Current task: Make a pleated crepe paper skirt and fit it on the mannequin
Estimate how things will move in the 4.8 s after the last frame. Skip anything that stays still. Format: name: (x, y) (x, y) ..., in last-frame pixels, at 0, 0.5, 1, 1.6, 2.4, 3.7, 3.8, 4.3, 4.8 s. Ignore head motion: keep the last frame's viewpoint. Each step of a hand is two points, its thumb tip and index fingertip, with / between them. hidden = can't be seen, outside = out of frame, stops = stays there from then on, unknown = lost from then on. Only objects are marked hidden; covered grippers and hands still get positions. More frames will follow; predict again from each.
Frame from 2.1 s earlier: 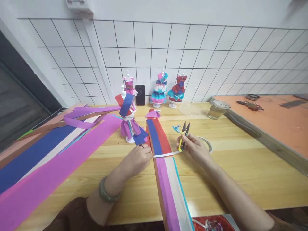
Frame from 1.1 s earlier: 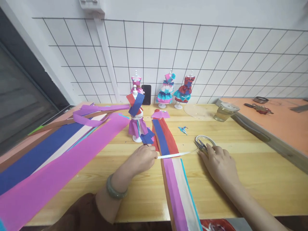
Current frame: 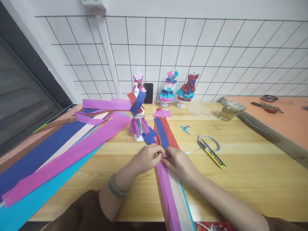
pink, cream and teal striped crepe paper: (174, 196) (174, 196) (174, 196) (174, 196) (174, 196) (174, 196) (174, 196) (177, 194) (183, 192)
white tape backing strip: (165, 155) (173, 152) (172, 154) (171, 155) (169, 156) (194, 150) stops
left hand: (160, 154)/(165, 157) (163, 154)/(166, 146) (165, 156)/(168, 146) (164, 156)/(168, 146) (163, 154)/(168, 146) (161, 154)/(167, 147) (161, 154)/(166, 147) (157, 150)/(160, 146) (163, 159)/(167, 156)
right hand: (164, 157)/(165, 158) (169, 153)/(169, 152) (168, 155)/(168, 155) (168, 156)/(168, 155) (170, 155)/(168, 155) (217, 159)/(211, 153) (215, 160)/(210, 152) (177, 165)/(172, 158) (187, 164)/(187, 165)

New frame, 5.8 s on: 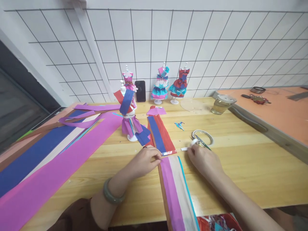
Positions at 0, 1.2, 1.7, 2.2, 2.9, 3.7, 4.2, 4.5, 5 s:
pink, cream and teal striped crepe paper: (177, 192) (177, 192) (181, 188) (181, 187) (182, 188) stops
left hand: (159, 160)/(162, 163) (158, 158)/(160, 159) (159, 155)/(161, 147) (159, 156)/(162, 149) (158, 154)/(161, 147) (157, 154)/(161, 145) (157, 154)/(161, 145) (156, 154)/(161, 145) (155, 150)/(158, 144)
right hand: (190, 149)/(194, 157) (180, 162)/(179, 165) (180, 158)/(177, 158) (180, 159)/(176, 158) (180, 156)/(175, 155) stops

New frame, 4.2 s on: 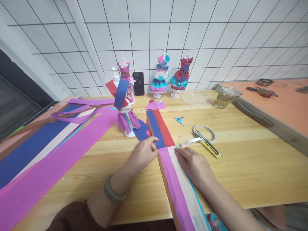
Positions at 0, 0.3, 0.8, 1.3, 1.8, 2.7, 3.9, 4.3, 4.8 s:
left hand: (155, 150)/(160, 141) (155, 151)/(160, 141) (153, 147)/(157, 140) (159, 148)/(157, 137) (157, 150)/(159, 141) (165, 170)/(163, 171) (167, 173)/(169, 160) (159, 153)/(160, 149) (156, 147)/(156, 146)
right hand: (179, 153)/(175, 151) (179, 154)/(175, 150) (179, 154)/(175, 150) (179, 154)/(175, 150) (182, 158)/(174, 148) (181, 157)/(175, 151) (180, 158)/(170, 149) (205, 148)/(200, 144) (203, 148)/(203, 140)

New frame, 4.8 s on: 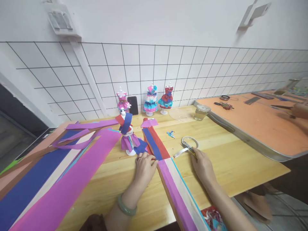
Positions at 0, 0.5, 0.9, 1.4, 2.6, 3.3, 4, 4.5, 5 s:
yellow and black thread snips: (192, 151) (201, 146) (204, 146) (201, 149) (188, 160) (182, 164) (179, 163) (179, 165) (183, 169)
pink, cream and teal striped crepe paper: (178, 192) (178, 192) (180, 193) (182, 192) (182, 187) (181, 188) (181, 190) (180, 190) (176, 189)
left hand: (156, 161)/(156, 160) (154, 157)/(153, 158) (158, 159)/(157, 163) (166, 160)/(163, 164) (169, 157)/(168, 164) (167, 158)/(164, 164) (166, 159)/(163, 164) (165, 160)/(163, 164) (163, 159)/(160, 164)
right hand: (192, 156)/(191, 149) (204, 152)/(201, 147) (205, 151)/(203, 147) (201, 153)/(199, 151) (190, 162)/(186, 170) (181, 161)/(180, 171) (177, 160)/(178, 169) (178, 160)/(177, 169) (188, 168)/(193, 178)

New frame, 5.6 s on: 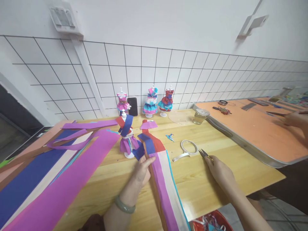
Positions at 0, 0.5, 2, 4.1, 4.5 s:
yellow and black thread snips: (206, 156) (198, 149) (184, 167) (215, 164) (215, 164)
pink, cream and teal striped crepe paper: (167, 189) (163, 189) (161, 193) (163, 199) (164, 201)
red and blue striped crepe paper: (152, 142) (150, 141) (149, 143) (154, 145) (161, 150)
white tape backing strip: (181, 156) (181, 156) (176, 161) (177, 160) hidden
left hand: (156, 157)/(155, 148) (154, 155)/(153, 148) (154, 155)/(154, 150) (159, 160)/(159, 155) (165, 169)/(166, 161)
right hand: (207, 159)/(208, 159) (199, 158)/(198, 149) (185, 168)/(185, 163) (208, 195)/(200, 192) (172, 155)/(166, 153)

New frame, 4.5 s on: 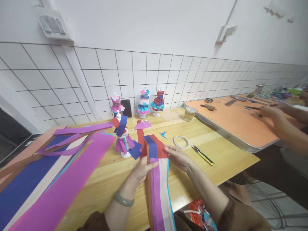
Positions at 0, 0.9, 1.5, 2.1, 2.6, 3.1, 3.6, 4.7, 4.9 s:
pink, cream and teal striped crepe paper: (160, 191) (151, 153) (146, 147) (147, 147) (142, 143) (142, 144) (145, 141) stops
red and blue striped crepe paper: (155, 147) (148, 126) (149, 128) stops
left hand: (160, 163)/(161, 156) (148, 148)/(148, 141) (148, 154)/(147, 149) (151, 156)/(149, 156) (144, 150)/(146, 150) (143, 150)/(145, 151) (151, 158)/(145, 146) (148, 154)/(150, 155) (147, 152)/(148, 154)
right hand: (165, 149)/(159, 148) (157, 159)/(156, 156) (157, 155)/(157, 150) (161, 156)/(157, 152) (155, 155)/(151, 150) (154, 154)/(150, 152) (157, 147)/(155, 150) stops

